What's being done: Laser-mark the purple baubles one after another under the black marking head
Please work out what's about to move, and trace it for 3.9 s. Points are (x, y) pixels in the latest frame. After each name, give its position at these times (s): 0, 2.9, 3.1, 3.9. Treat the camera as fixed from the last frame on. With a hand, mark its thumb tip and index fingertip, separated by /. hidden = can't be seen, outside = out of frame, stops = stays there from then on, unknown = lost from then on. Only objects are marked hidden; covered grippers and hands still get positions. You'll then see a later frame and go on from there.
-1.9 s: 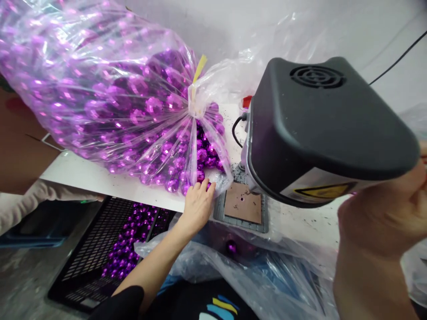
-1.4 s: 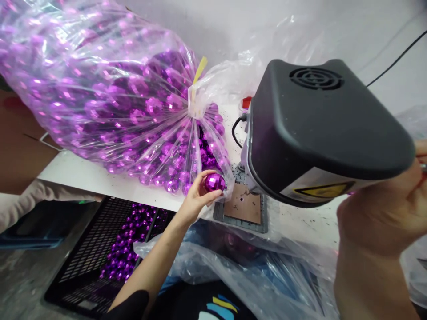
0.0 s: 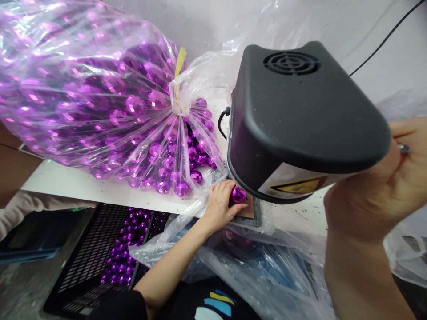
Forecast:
purple faceted bauble: (238, 194) (237, 222) (227, 245) hidden
purple faceted bauble: (196, 178) (196, 178) (200, 181) (219, 196)
left hand: (244, 203)/(241, 188) (245, 231)/(242, 207) (207, 185)/(210, 177) (217, 192)/(220, 189)

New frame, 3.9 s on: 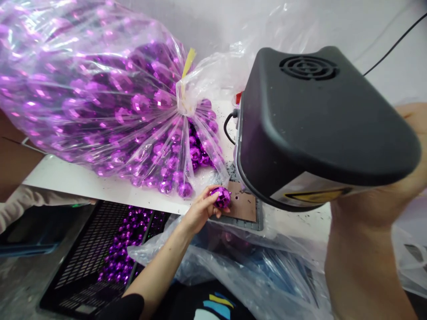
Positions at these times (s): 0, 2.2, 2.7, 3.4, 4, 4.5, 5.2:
purple faceted bauble: (222, 198) (241, 197) (240, 197) (242, 227) hidden hidden hidden
purple faceted bauble: (185, 189) (185, 189) (185, 189) (185, 189) (189, 184) (200, 188) (220, 194)
red-handled machine lever: hidden hidden (319, 236) (426, 173) (419, 174) (413, 175) (417, 171)
left hand: (220, 194)/(223, 190) (251, 204)/(243, 190) (251, 203)/(243, 189) (250, 236)/(243, 202) (193, 184)/(188, 179) (200, 186)/(204, 177) (218, 193)/(219, 181)

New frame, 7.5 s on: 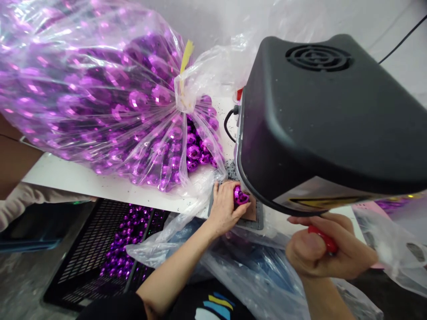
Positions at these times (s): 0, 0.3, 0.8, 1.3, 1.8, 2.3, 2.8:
purple faceted bauble: (240, 196) (240, 197) (235, 223) (225, 238) hidden hidden hidden
purple faceted bauble: hidden hidden hidden hidden (225, 190) (232, 190) (240, 197)
red-handled machine lever: (323, 239) (304, 231) hidden hidden hidden (424, 129) (422, 131)
left hand: (247, 203)/(244, 187) (247, 203)/(243, 187) (247, 239)/(245, 214) (204, 158)/(195, 143) (225, 186)/(228, 179) (237, 195)/(235, 181) (248, 205)/(246, 191)
right hand: (295, 226)/(290, 216) (289, 219)/(284, 213) unknown

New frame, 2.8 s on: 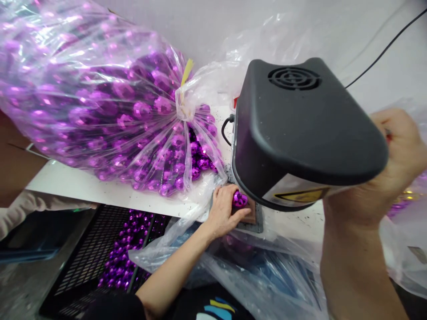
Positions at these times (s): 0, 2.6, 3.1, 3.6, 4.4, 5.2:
purple faceted bauble: (240, 200) (232, 242) hidden hidden hidden hidden
purple faceted bauble: hidden hidden hidden hidden (219, 197) (235, 198)
red-handled machine lever: (388, 136) hidden (402, 173) (402, 166) hidden hidden
left hand: (247, 208)/(245, 194) (219, 186)/(222, 179) (215, 171)/(215, 161) (217, 173)/(212, 159) (216, 192)/(223, 185) (242, 207)/(235, 188)

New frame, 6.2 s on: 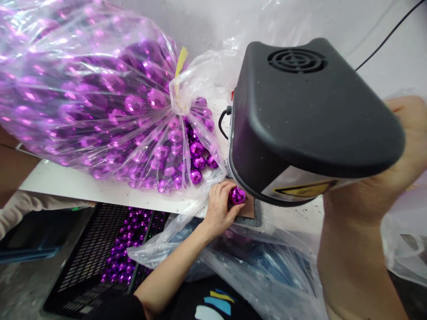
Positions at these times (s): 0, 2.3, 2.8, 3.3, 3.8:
purple faceted bauble: (238, 196) (239, 194) (237, 200) (220, 243) hidden
purple faceted bauble: (195, 177) (195, 177) (195, 177) (195, 175) (209, 186)
red-handled machine lever: hidden (309, 233) (327, 219) (357, 198) (409, 161)
left hand: (242, 202)/(240, 188) (245, 200)/(240, 185) (245, 210)/(241, 190) (194, 182)/(206, 172) (205, 184)/(209, 173)
right hand: (381, 108)/(339, 126) (282, 214)/(282, 212) (376, 170)/(334, 166) unknown

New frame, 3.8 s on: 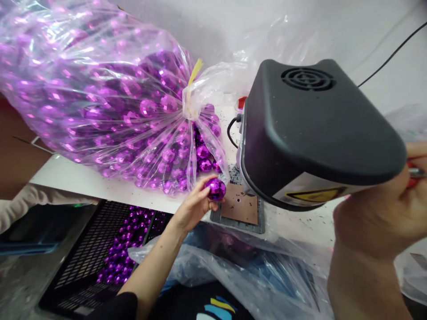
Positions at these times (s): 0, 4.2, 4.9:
purple faceted bauble: (216, 189) (220, 247) hidden
left hand: (211, 187)/(215, 177) (220, 168)/(224, 163) (219, 189)/(222, 183)
right hand: (384, 152)/(349, 157) (390, 156)/(350, 152) (380, 133)/(350, 142)

